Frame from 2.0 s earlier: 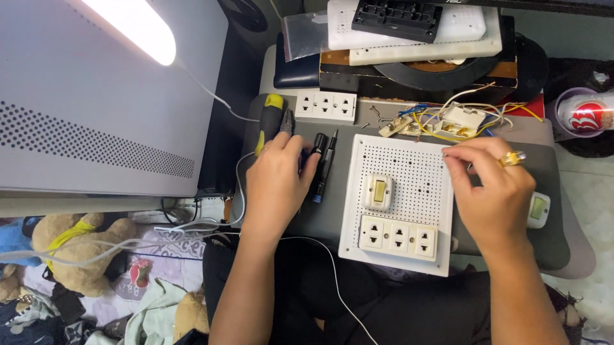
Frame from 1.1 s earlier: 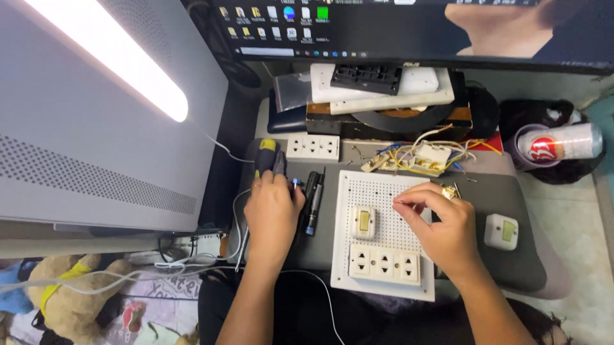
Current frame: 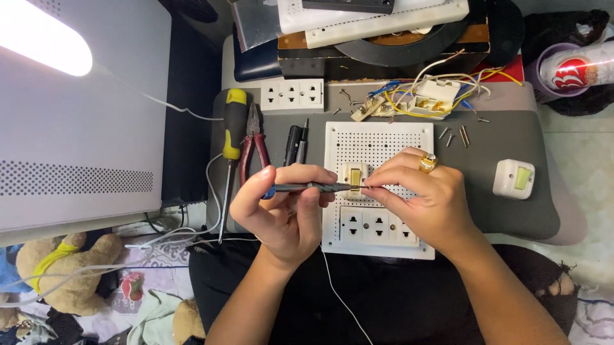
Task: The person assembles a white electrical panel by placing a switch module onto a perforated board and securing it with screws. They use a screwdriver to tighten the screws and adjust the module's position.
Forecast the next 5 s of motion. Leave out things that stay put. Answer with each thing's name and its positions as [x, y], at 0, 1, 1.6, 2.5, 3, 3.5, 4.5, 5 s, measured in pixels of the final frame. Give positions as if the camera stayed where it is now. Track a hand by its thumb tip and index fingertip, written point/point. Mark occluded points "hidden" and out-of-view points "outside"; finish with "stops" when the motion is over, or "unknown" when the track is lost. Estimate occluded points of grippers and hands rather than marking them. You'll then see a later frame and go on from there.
gray precision screwdriver with blue cap: [309, 188] [340, 174] [339, 178] hidden hidden hidden [323, 154] [335, 161]
small metal screw: [366, 187] hidden hidden hidden hidden [349, 191] hidden hidden
white switch module with yellowish rocker: [355, 179] [356, 175] [362, 202] [368, 206] [366, 203] [361, 203] [353, 181] [354, 182]
left hand: [308, 192]/[275, 178] [357, 177]/[351, 175] [334, 152]/[341, 162] [330, 157]/[340, 166] [336, 162]/[339, 173] [311, 152]/[323, 164] [345, 169]/[314, 134] [347, 172]/[324, 140]
right hand: [359, 190]/[369, 185] [355, 201]/[367, 169] [353, 203]/[360, 169] [370, 202]/[358, 174] [363, 195]/[357, 175] [357, 203]/[355, 170] [358, 192]/[352, 155] [358, 191]/[352, 154]

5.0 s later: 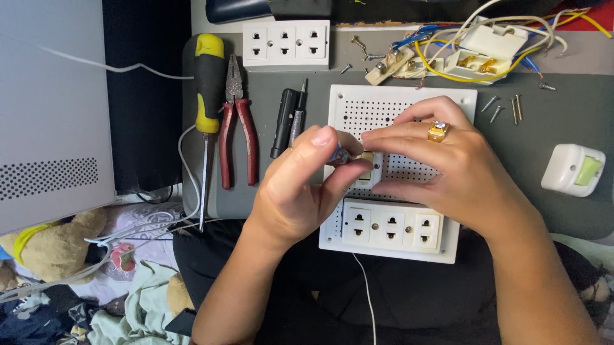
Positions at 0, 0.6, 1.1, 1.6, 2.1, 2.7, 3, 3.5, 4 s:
gray precision screwdriver with blue cap: [342, 155] [347, 154] [363, 149] [380, 153] [367, 155] hidden hidden hidden [321, 148]
white switch module with yellowish rocker: [365, 168] [368, 173] [369, 180] [370, 183] [370, 180] [369, 177] [370, 178] [369, 174] [368, 170]
left hand: [357, 167]/[327, 135] [350, 166]/[365, 154] [357, 167]/[382, 155] [358, 174]/[398, 157] [384, 184]/[388, 162] [367, 177]/[386, 172] [370, 179]/[372, 155] [373, 178]/[390, 160] [339, 156]/[334, 136]
right hand: [370, 186]/[366, 139] [370, 185]/[367, 140] [373, 190]/[373, 144] [376, 191]/[371, 138] [375, 190]/[371, 146] [376, 199]/[366, 157] [376, 201]/[363, 150] [378, 190]/[377, 157] [375, 191]/[374, 155]

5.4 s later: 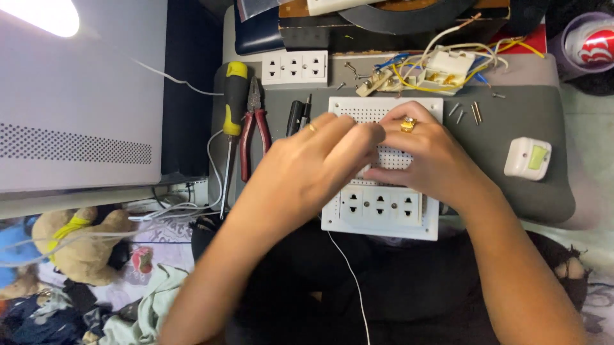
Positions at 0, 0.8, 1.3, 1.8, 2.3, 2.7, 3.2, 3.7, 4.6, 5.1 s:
left hand: [362, 155]/[363, 150] [333, 174]/[350, 152] [325, 150]/[327, 157] [328, 147]/[322, 160] [337, 144]/[328, 166] [320, 143]/[312, 165] [320, 141]/[318, 168] [328, 143]/[325, 172] [333, 146]/[333, 176] [335, 145]/[326, 170]

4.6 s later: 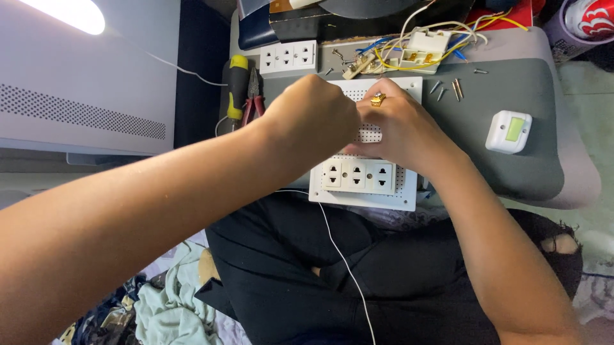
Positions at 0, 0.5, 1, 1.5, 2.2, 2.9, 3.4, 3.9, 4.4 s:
gray precision screwdriver with blue cap: hidden hidden hidden hidden [326, 123] [304, 89] [316, 99] [317, 100] [316, 92]
long brass screw: [455, 91] [455, 91] [455, 91] [455, 91] [458, 79] [378, 93] [358, 104] stops
white switch module with yellowish rocker: hidden hidden [341, 145] [342, 137] [343, 127] stops
left hand: [315, 116]/[312, 140] [317, 115]/[307, 136] [312, 114]/[305, 135] [316, 113]/[309, 134] [322, 126]/[305, 125] [302, 91]/[301, 86] [311, 101]/[306, 99] [310, 104]/[306, 101] [303, 98]/[316, 95]
right hand: [347, 151]/[351, 129] [346, 153]/[348, 127] [349, 155]/[348, 128] [351, 155]/[347, 125] [465, 84]/[465, 84] [385, 89]/[379, 96] [357, 104]/[356, 105] stops

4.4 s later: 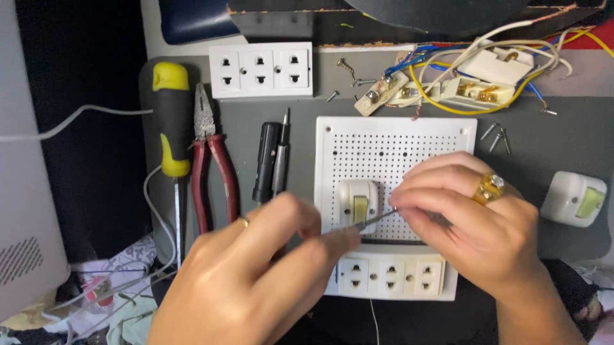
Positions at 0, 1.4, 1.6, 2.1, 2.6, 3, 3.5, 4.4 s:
gray precision screwdriver with blue cap: [351, 229] [326, 141] [324, 141] [321, 141] [303, 168] [352, 255] [363, 253] hidden
long brass screw: [397, 209] [380, 220] [379, 221] [366, 218] [380, 225] [405, 237] [417, 241] [444, 277]
white switch module with yellowish rocker: [359, 206] [360, 197] [358, 197] [358, 200] [355, 206] [354, 199] [353, 200] [341, 204]
left hand: [329, 246]/[350, 229] [333, 188]/[337, 200] [334, 190]/[346, 178] [337, 196]/[339, 188] [311, 224]/[335, 224] [360, 278]/[371, 257] [370, 269]/[365, 237] [329, 232]/[375, 253]
right hand: [398, 200]/[396, 201] [382, 225]/[380, 213] [378, 221]/[377, 214] [369, 225]/[369, 217] [365, 223]/[366, 207] [371, 223]/[374, 200] [372, 223]/[375, 200] [354, 233]/[379, 197]

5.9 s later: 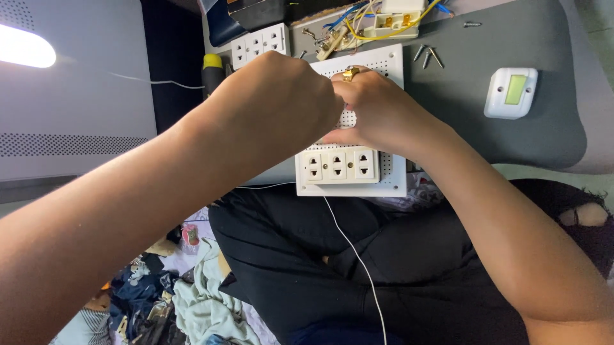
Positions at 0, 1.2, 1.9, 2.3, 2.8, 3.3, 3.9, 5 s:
left hand: [279, 100]/[279, 133] [261, 104]/[275, 129] [272, 103]/[282, 132] [274, 105]/[280, 133] [279, 112]/[281, 140] [287, 109]/[289, 136] [278, 110]/[281, 126] [299, 111]/[297, 130]
right hand: [322, 145]/[340, 111] [326, 145]/[350, 113] [319, 142]/[340, 113] [316, 144]/[334, 116] [319, 139]/[335, 113] [323, 132]/[338, 114] [324, 140]/[325, 111] [333, 139]/[336, 119]

